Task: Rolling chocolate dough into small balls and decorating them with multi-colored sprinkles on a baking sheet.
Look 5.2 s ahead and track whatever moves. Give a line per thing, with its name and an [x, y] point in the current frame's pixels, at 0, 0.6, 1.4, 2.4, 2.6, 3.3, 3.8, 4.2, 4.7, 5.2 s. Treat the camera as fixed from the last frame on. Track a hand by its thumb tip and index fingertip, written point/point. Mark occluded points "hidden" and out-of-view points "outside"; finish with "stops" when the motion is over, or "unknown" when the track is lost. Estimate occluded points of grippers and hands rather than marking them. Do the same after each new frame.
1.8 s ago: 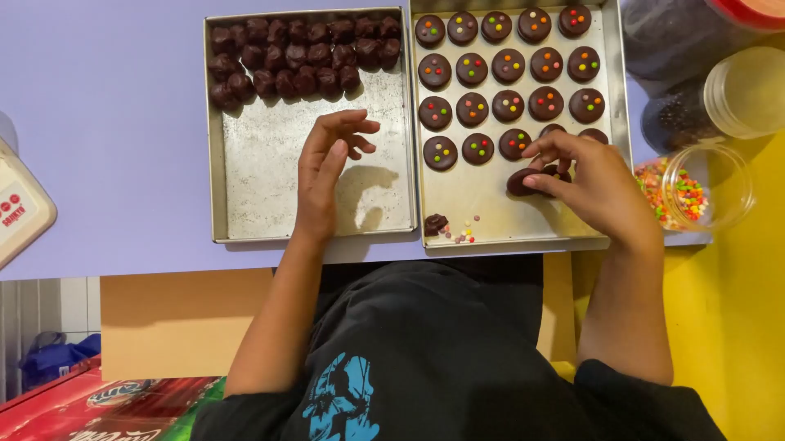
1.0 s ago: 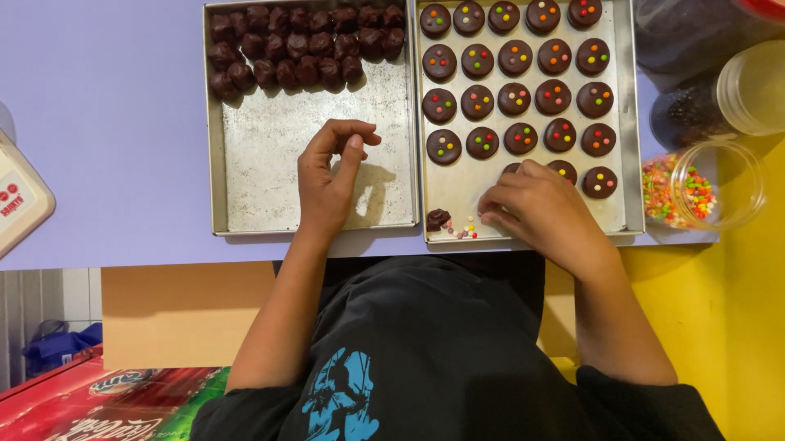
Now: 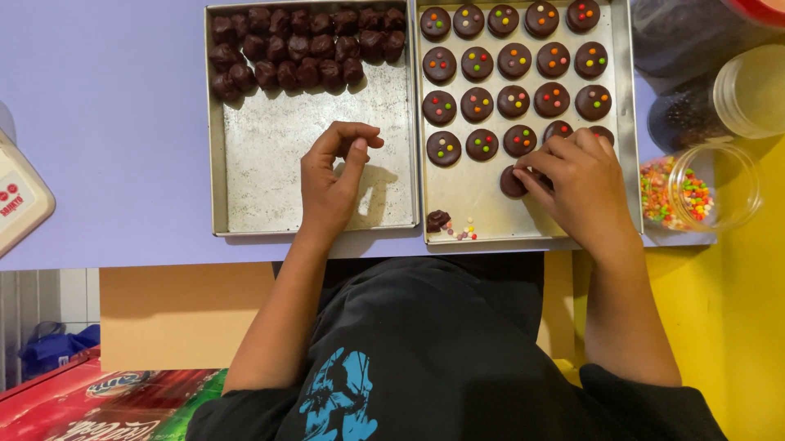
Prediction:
right hand: [520, 170]/[524, 168] [526, 186]/[523, 188] [658, 205]/[666, 194] [701, 178]/[697, 174] [734, 169]/[739, 167] [539, 164]/[544, 152] [541, 164]/[545, 153] [538, 162]/[543, 154] [534, 159]/[541, 145] [531, 165]/[544, 144]

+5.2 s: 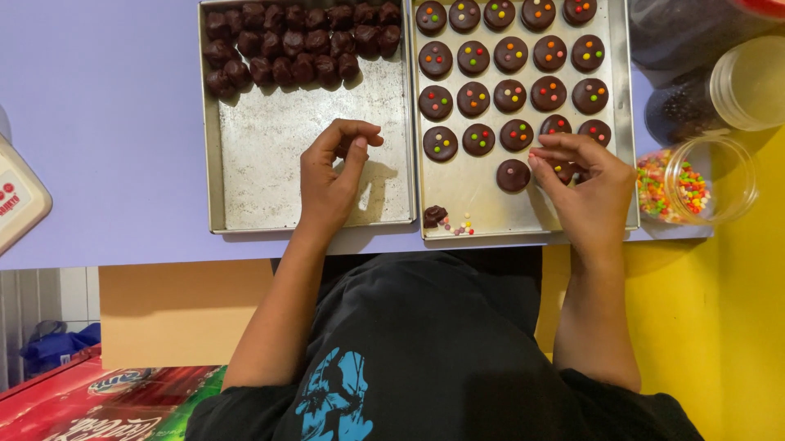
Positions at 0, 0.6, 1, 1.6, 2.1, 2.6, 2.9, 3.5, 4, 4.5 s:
pink sprinkle: [532, 154] [521, 174] stops
right hand: [527, 158]/[540, 138] [531, 177]/[527, 161] [532, 180]/[524, 165] [703, 167]/[690, 157] [676, 176]/[675, 167] [701, 166]/[706, 157] [707, 167]/[702, 149] [535, 185]/[531, 180] [519, 182]/[515, 182] [517, 176]/[518, 174]

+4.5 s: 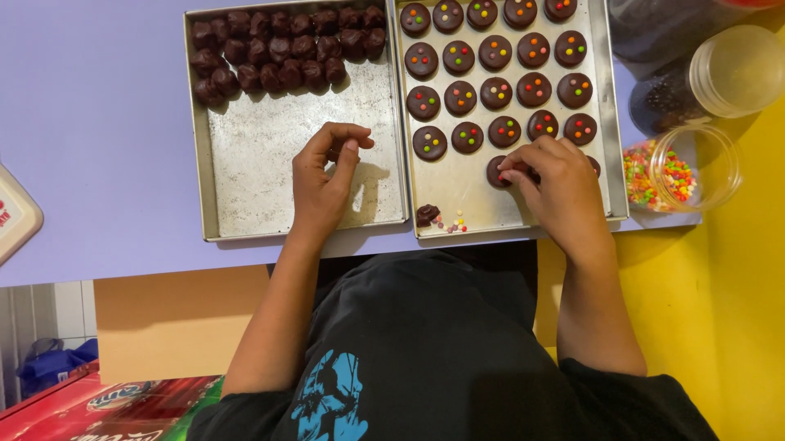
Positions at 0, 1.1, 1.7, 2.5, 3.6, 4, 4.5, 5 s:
chocolate dough piece: [335, 70] [335, 70] [370, 107] [414, 153] hidden hidden hidden hidden
left hand: [352, 139]/[369, 136] [352, 140]/[369, 135] [302, 79]/[328, 87] [369, 131]/[398, 130] [387, 121]/[437, 95] [381, 110]/[447, 90] [392, 123]/[430, 110] [369, 94]/[442, 79]
right hand: [506, 172]/[506, 170] [502, 177]/[502, 171] [499, 176]/[505, 148] [417, 157]/[423, 148] [361, 244]/[342, 108] [351, 255]/[322, 101] [380, 202]/[362, 55] [355, 294]/[295, 180]

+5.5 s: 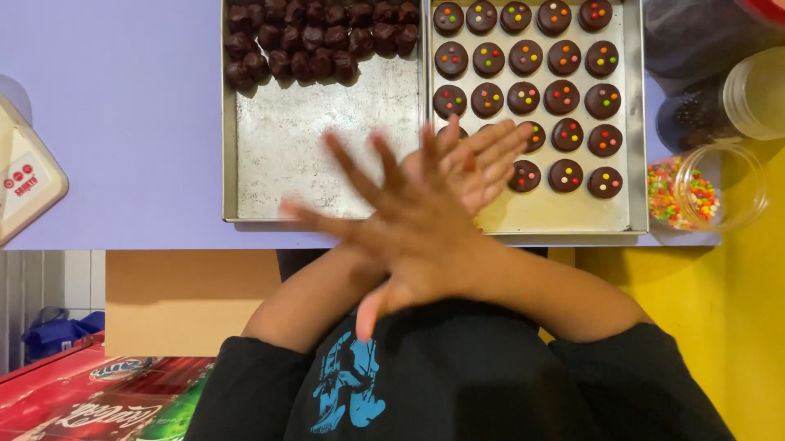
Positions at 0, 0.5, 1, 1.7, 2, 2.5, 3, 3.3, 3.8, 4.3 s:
chocolate dough piece: hidden hidden hidden hidden hidden hidden [412, 191] [431, 191] [481, 182] [479, 179]
left hand: [454, 119]/[516, 123] [435, 125]/[476, 111] [393, 92]/[467, 79] [442, 126]/[494, 115] [437, 120]/[522, 107] [441, 115]/[522, 106] [361, 99]/[465, 77] [369, 89]/[467, 72] [363, 111]/[397, 109] [372, 117]/[399, 118]
right hand: [359, 345]/[291, 210] [409, 213]/[402, 58] [376, 298]/[323, 186] [419, 227]/[360, 64] [324, 269]/[277, 134] [350, 264]/[297, 126] [430, 177]/[399, 163] [435, 193]/[434, 183] [487, 181]/[487, 167] [714, 146]/[709, 138]

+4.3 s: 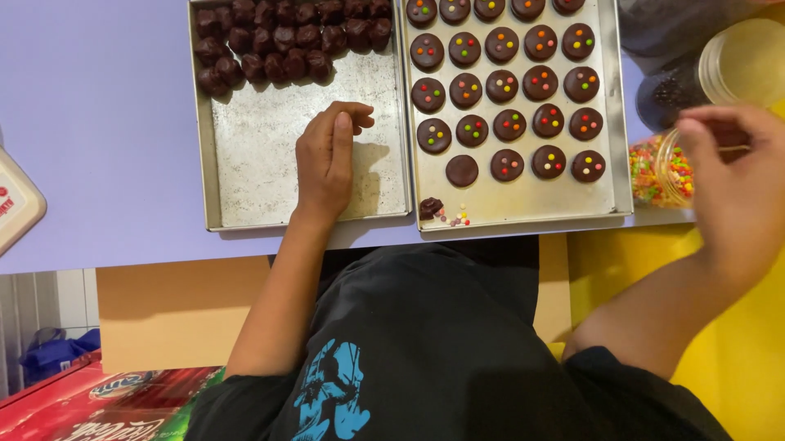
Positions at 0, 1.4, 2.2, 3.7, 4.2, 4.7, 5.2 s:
right hand: [688, 124]/[683, 116] [470, 163]/[467, 159] [475, 189]/[470, 188] [461, 168]/[464, 168] [469, 184]/[467, 184] [448, 215]/[450, 209] [446, 216]/[451, 209]

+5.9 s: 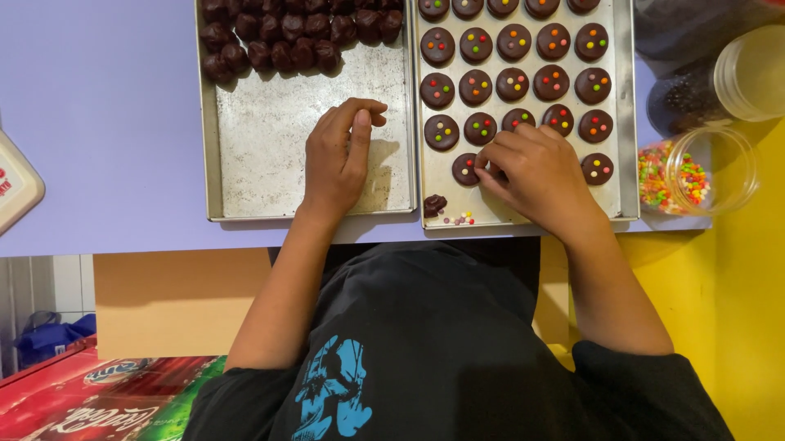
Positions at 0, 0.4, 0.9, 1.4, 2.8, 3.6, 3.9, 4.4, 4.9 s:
small rough chocolate dough scrap: [434, 205] [434, 205] [433, 205] [433, 195] [334, 134] stops
left hand: [361, 110]/[385, 110] [364, 111]/[388, 111] [362, 111]/[387, 111] [361, 110]/[388, 110] [320, 114]/[334, 105] stops
right hand: [479, 170]/[492, 170] [484, 178]/[487, 176] [434, 208]/[442, 198] [434, 203]/[440, 192] [474, 215]/[458, 221] [459, 223]/[453, 227] [455, 228]/[460, 229] [452, 237]/[461, 232] [461, 231]/[461, 229]

